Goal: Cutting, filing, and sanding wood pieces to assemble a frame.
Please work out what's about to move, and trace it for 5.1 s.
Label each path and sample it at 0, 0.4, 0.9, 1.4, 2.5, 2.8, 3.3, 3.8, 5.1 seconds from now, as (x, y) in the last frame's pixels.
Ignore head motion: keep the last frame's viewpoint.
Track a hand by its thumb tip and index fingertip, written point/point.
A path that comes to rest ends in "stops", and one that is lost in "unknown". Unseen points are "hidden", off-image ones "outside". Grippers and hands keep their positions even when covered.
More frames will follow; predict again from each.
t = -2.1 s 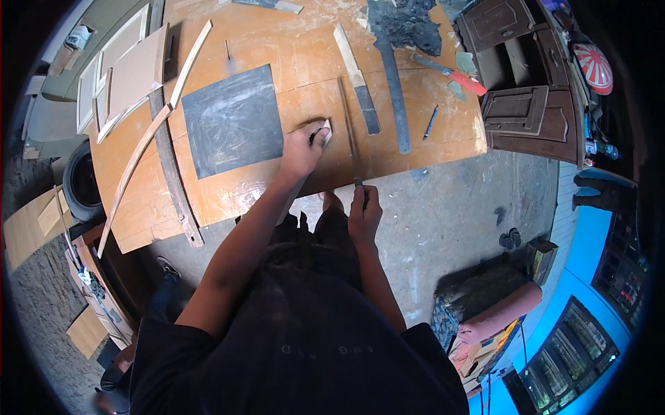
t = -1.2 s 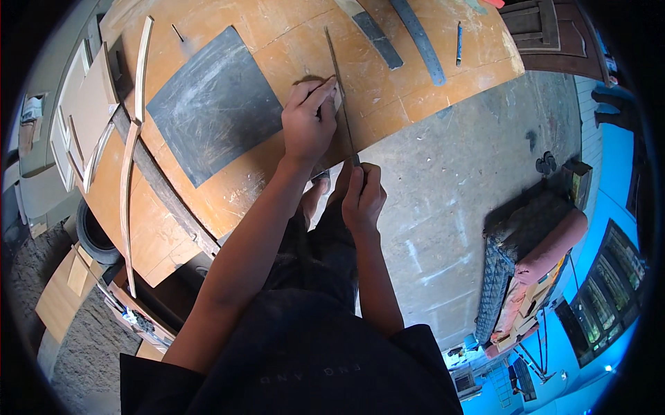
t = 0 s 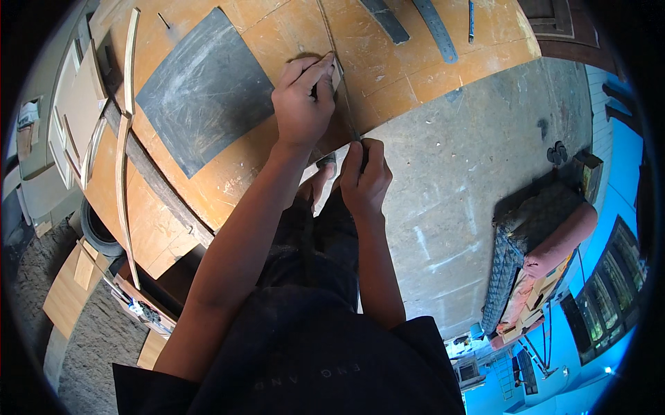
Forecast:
pale wood strip with mitered end: (336, 78) (336, 75) (335, 78) (333, 77) (305, 157) stops

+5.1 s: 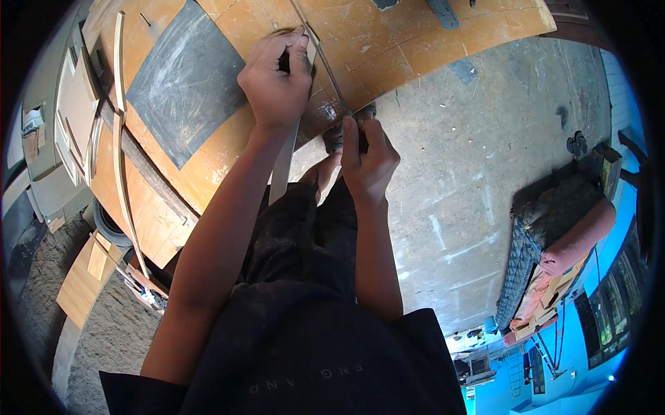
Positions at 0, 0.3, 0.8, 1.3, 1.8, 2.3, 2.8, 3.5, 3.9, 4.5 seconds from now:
hand saw with dark handle: (325, 62) (324, 61) (331, 81) (321, 47) (330, 73) (338, 71) (362, 91) (356, 79) (357, 62) (355, 93)
pale wood strip with mitered end: (290, 141) (290, 142) (289, 142) (291, 138) (287, 139) (288, 143) (304, 132) (304, 139) (305, 140) (298, 153)
left hand: (301, 39)/(300, 36) (303, 38)/(301, 36) (301, 39)/(299, 34) (304, 38)/(303, 34) (299, 38)/(297, 33) (302, 37)/(300, 31) (331, 49)/(332, 38) (344, 55)/(345, 43) (346, 57)/(348, 48) (344, 59)/(346, 50)
right hand: (349, 122)/(355, 132) (347, 121)/(353, 131) (354, 139)/(362, 156) (341, 107)/(349, 123) (354, 133)/(364, 152) (358, 130)/(364, 148) (364, 164)/(363, 166) (363, 152)/(359, 152) (360, 136)/(358, 136) (363, 160)/(356, 175)

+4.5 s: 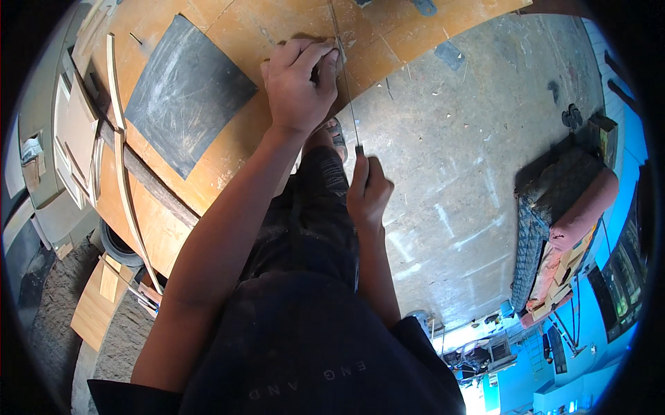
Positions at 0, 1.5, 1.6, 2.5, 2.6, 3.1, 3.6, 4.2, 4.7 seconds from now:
hand saw with dark handle: (348, 89) (342, 81) (345, 90) (335, 69) (342, 96) (344, 94) (341, 66) (345, 86) (352, 104)
pale wood strip with mitered end: (299, 151) (299, 152) (300, 151) (299, 162) stops
left hand: (334, 58)/(335, 48) (331, 55)/(332, 50) (331, 55)/(332, 51) (327, 64)/(327, 59) (327, 63)/(328, 59) (329, 64)/(329, 59) (332, 62)/(332, 59) stops
right hand: (363, 152)/(358, 168) (355, 134)/(350, 151) (358, 147)/(352, 164) (353, 135)/(348, 148) (357, 156)/(352, 168) (357, 152)/(352, 166) (352, 133)/(350, 142) (360, 144)/(352, 160) (364, 160)/(357, 173)

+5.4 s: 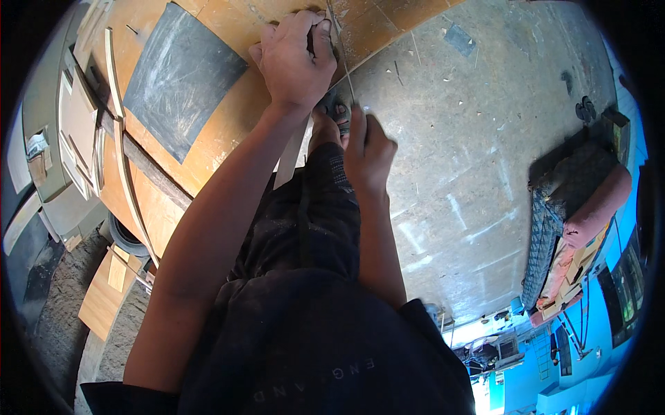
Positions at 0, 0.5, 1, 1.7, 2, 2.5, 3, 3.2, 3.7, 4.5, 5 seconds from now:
hand saw with dark handle: (343, 58) (354, 81) (357, 93) (346, 50) (356, 83) (376, 56) (366, 77) (369, 80) (366, 80) (367, 66) (361, 61)
left hand: (326, 28)/(325, 24) (327, 29)/(327, 25) (327, 26)/(327, 23) (330, 13)/(326, 18) (324, 19)/(323, 16) (328, 15)/(324, 13) (334, 31)/(337, 23) stops
right hand: (355, 118)/(353, 129) (364, 135)/(357, 140) (369, 150)/(362, 160) (359, 109)/(354, 118) (371, 143)/(360, 157) (394, 123)/(381, 158) (379, 153)/(368, 172) (379, 155)/(366, 174) (375, 155)/(364, 177) (373, 137)/(359, 156) (367, 127)/(353, 152)

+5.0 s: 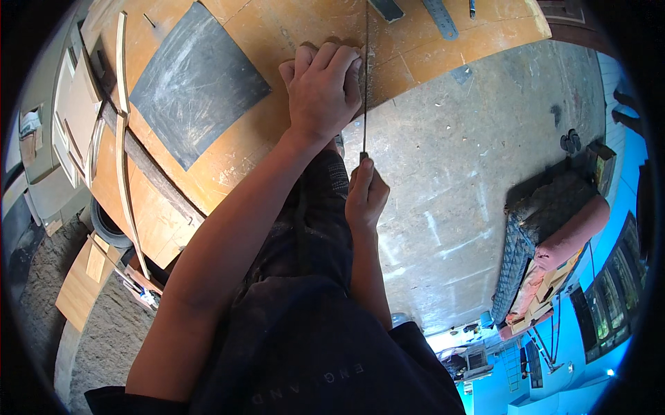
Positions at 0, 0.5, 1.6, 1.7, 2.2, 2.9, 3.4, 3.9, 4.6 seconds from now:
hand saw with dark handle: (366, 93) (366, 68) (362, 102) (365, 65) (365, 67) (369, 82) (367, 84) (366, 69) (366, 108)
right hand: (364, 156)/(348, 176) (364, 131)/(349, 145) (364, 161)/(344, 177) (363, 129)/(345, 149) (363, 140)/(349, 149) (365, 152)/(356, 158) (369, 154)/(353, 162) (363, 140)/(350, 152) (363, 164)/(349, 172)

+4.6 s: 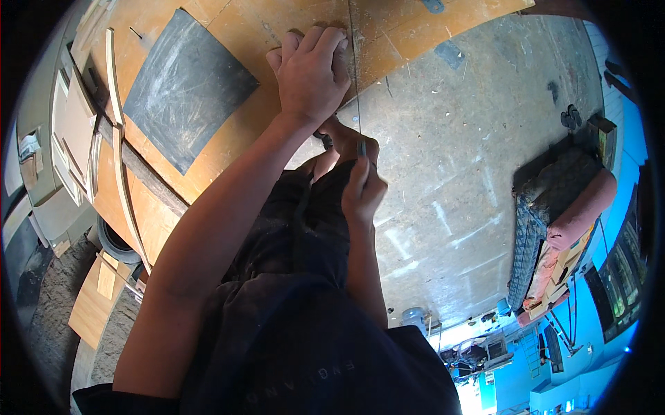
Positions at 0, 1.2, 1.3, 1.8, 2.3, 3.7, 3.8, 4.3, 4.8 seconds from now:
hand saw with dark handle: (357, 95) (354, 103) (352, 68) (351, 50) (349, 57) (353, 54) (353, 53) (353, 50) (354, 61)
pale wood strip with mitered end: hidden hidden (287, 156) (284, 160) (281, 160) (349, 61) (347, 58) (342, 56) (336, 75)
left hand: (335, 53)/(340, 44) (333, 46)/(337, 42) (336, 45)/(338, 40) (337, 46)/(337, 41) (337, 43)/(337, 40) (340, 49)/(341, 44) (340, 51)/(341, 46) (336, 48)/(341, 39) (335, 97)/(329, 67)
right hand: (360, 152)/(348, 163) (361, 161)/(348, 167) (358, 132)/(343, 139) (350, 118)/(341, 127) (349, 128)/(337, 136) (351, 116)/(346, 134) (352, 115)/(346, 135) (351, 112)/(336, 128) (355, 131)/(341, 147)

